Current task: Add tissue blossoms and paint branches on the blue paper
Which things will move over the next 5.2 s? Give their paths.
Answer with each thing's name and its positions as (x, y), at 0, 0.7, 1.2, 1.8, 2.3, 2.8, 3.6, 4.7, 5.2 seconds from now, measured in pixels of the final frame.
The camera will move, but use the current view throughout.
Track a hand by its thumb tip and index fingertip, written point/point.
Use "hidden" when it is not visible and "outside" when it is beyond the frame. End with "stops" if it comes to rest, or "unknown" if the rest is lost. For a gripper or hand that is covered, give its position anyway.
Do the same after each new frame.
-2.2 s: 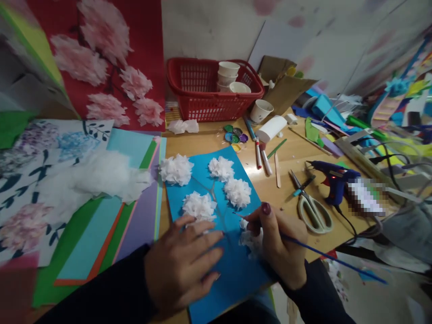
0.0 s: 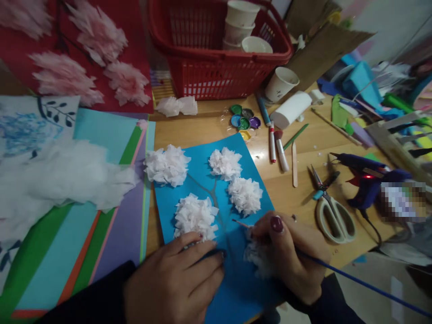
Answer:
thin blue paintbrush: (317, 261) (326, 106) (309, 101) (294, 97) (396, 291) outside (307, 270) outside (314, 317)
left hand: (216, 280)/(229, 272) (210, 293)/(218, 284) (208, 286)/(214, 279) (206, 284)/(215, 279) (208, 295)/(213, 286) outside outside/(235, 314) outside (196, 281)/(215, 270)
right hand: (270, 222)/(257, 239) (282, 98)/(280, 114) unknown

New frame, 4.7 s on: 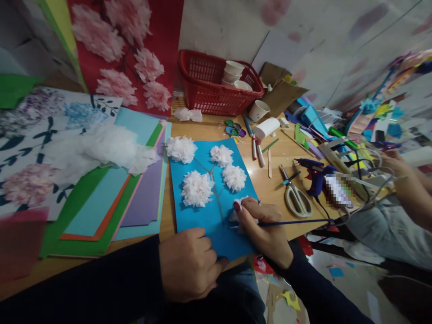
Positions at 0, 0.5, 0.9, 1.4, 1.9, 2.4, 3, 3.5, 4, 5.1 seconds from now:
thin blue paintbrush: (277, 223) (274, 222) (271, 228) (269, 232) (268, 236) (264, 219) (285, 247) (266, 220) (285, 261) (264, 222)
left hand: (220, 282)/(227, 262) (204, 216)/(216, 211) (204, 218)/(215, 210) (202, 219)/(213, 210) stops
right hand: (236, 205)/(245, 233) (233, 202)/(243, 227) (230, 210)/(243, 234) (229, 213)/(242, 237) (229, 220)/(244, 244) (226, 201)/(235, 224) (235, 221)/(247, 247) (226, 205)/(234, 227) (235, 231)/(251, 259) (226, 208)/(232, 231)

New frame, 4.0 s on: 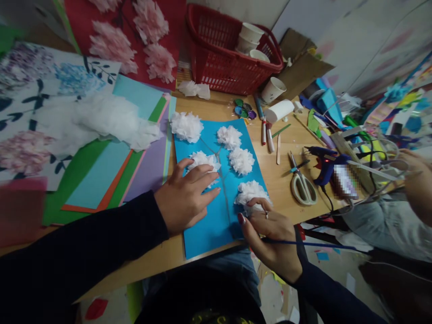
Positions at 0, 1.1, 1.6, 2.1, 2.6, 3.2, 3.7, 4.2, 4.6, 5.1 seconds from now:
thin blue paintbrush: (294, 243) (274, 205) (279, 218) (279, 213) (329, 147) (275, 93) (273, 94) (285, 86) (321, 173) (286, 226)
right hand: (242, 213)/(257, 240) (233, 189)/(238, 213) (237, 196)/(240, 220) (241, 194)/(244, 217) (301, 122)/(289, 151) (259, 95)/(259, 97) (258, 99)/(258, 99) (266, 92)/(267, 93) (281, 155)/(273, 174) (251, 201)/(248, 223)

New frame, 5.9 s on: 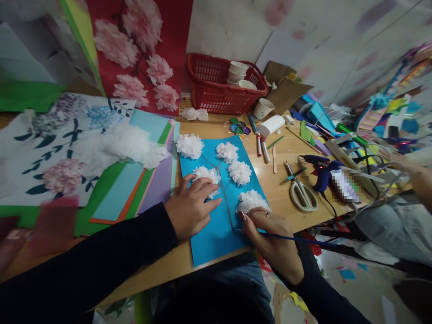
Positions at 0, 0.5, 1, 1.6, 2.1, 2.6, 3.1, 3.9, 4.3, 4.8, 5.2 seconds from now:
thin blue paintbrush: (283, 238) (282, 234) (287, 248) (283, 237) (292, 245) (282, 238) (298, 260) (292, 215) (301, 135) (267, 106) (265, 107)
left hand: (209, 210)/(221, 201) (208, 210)/(221, 202) (208, 210)/(220, 203) (208, 210)/(221, 202) (208, 210)/(220, 203) (208, 210)/(220, 202) (208, 209)/(220, 202) (208, 211)/(221, 202) (209, 196)/(218, 175) (215, 211)/(217, 173) (217, 211)/(217, 173)
right hand: (244, 216)/(249, 238) (245, 212)/(247, 234) (243, 227)/(254, 253) (244, 216)/(248, 238) (248, 226)/(255, 255) (243, 217)/(247, 239) (251, 234)/(261, 264) (257, 194)/(251, 210) (272, 122)/(268, 123) (250, 108)/(248, 116) (246, 112)/(247, 113)

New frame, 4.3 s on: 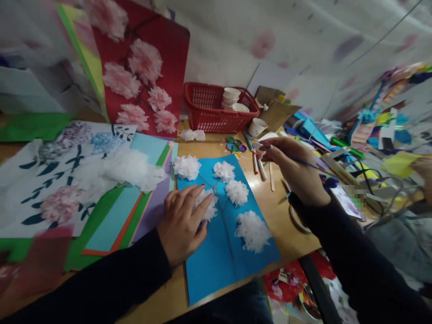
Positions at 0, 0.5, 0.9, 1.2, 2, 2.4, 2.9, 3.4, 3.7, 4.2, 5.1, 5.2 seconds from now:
thin blue paintbrush: (292, 158) (260, 126) (258, 126) (259, 127) (288, 141) (300, 193) (307, 256) (301, 267) (297, 262) (290, 258) (280, 262) (279, 261)
left hand: (206, 219)/(214, 197) (212, 234)/(213, 195) (215, 234)/(213, 195) (212, 233)/(213, 195) (208, 230)/(220, 205) (209, 231)/(214, 195) (211, 233)/(208, 191) (212, 234)/(208, 193) stops
right hand: (263, 146)/(260, 146) (244, 128)/(243, 135) (241, 131)/(242, 132) (243, 130)/(244, 134) (262, 143)/(262, 141) (276, 182)/(271, 177) (276, 227)/(267, 243) (264, 231)/(258, 256) (261, 229)/(255, 250) (258, 227)/(253, 248) (248, 234)/(247, 257) (248, 233)/(246, 253)

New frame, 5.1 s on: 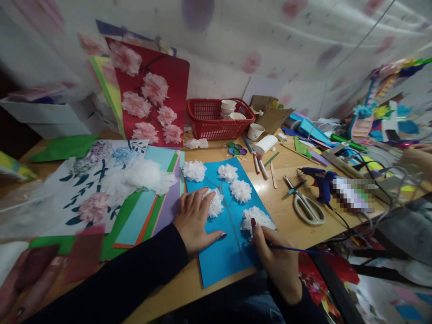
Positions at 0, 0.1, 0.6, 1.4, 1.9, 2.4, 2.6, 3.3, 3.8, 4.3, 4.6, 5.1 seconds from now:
thin blue paintbrush: (283, 248) (283, 247) (286, 243) (290, 252) (284, 254) (303, 267) (297, 263) (295, 262) (292, 254) (287, 257) (292, 262) (292, 265)
right hand: (253, 225)/(254, 248) (252, 224)/(253, 244) (255, 218)/(254, 235) (256, 228)/(256, 252) (254, 232)/(254, 257) (269, 228)/(257, 243) (270, 228)/(255, 242) (266, 228)/(253, 241) (267, 225)/(254, 243) (264, 228)/(253, 239) (264, 231)/(252, 245) (263, 234)/(251, 255)

